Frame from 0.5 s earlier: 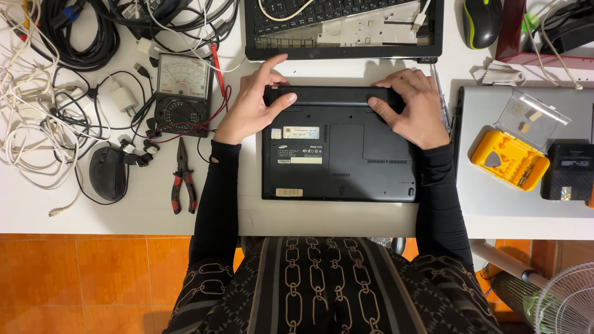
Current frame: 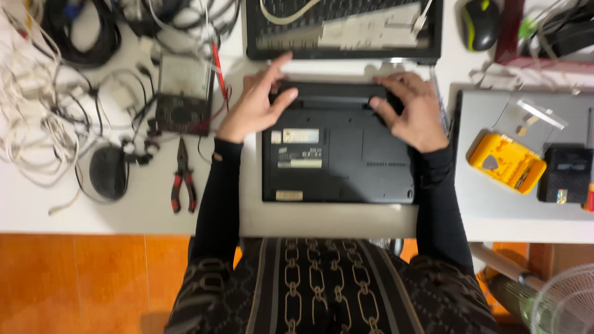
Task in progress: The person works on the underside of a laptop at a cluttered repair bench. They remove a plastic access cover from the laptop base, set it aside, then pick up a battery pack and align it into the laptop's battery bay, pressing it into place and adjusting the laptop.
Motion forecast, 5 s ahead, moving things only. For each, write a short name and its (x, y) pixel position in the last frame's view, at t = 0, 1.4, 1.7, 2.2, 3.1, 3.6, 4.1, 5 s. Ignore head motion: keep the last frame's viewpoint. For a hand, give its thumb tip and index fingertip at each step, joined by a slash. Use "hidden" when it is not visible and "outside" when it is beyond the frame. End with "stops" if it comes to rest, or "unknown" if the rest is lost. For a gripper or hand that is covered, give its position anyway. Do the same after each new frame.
black laptop battery pack: (331, 91) (325, 106) (326, 106) (331, 100) (333, 101) (335, 104) (341, 105) (356, 109)
left hand: (294, 97)/(286, 62) (281, 123)/(289, 90) (279, 122)/(285, 83) (280, 124)/(286, 99) (281, 124)/(289, 89) (282, 93)/(288, 96) (286, 92)/(294, 97) (294, 177)/(271, 150)
right hand: (370, 105)/(377, 81) (373, 103)/(373, 93) (366, 111)/(372, 90) (361, 113)/(378, 92) (370, 106)/(371, 90) (376, 100)/(372, 92) (387, 90)/(377, 90) (401, 171)/(421, 143)

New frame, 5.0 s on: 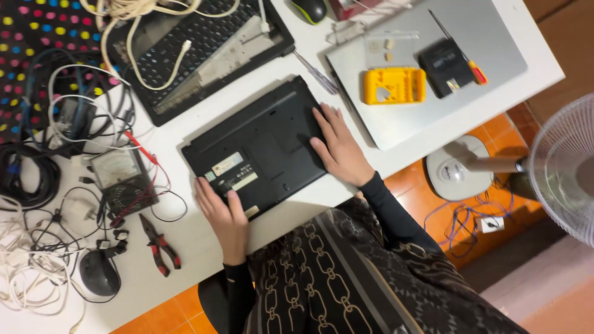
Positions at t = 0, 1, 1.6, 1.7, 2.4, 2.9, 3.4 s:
black Samsung laptop: (263, 151) (258, 147) (259, 154) (260, 154) (256, 152) (255, 150) (248, 147)
left hand: (232, 191)/(201, 177) (221, 148)/(202, 125) (190, 162)/(166, 132) (190, 162)/(165, 132) (188, 160)/(143, 133) (190, 158)/(145, 131) (172, 198)/(120, 161)
right hand: (312, 140)/(316, 109) (283, 112)/(274, 93) (307, 103)/(299, 88) (307, 103)/(299, 89) (302, 102)/(295, 88) (299, 100)/(293, 86) (320, 108)/(307, 86)

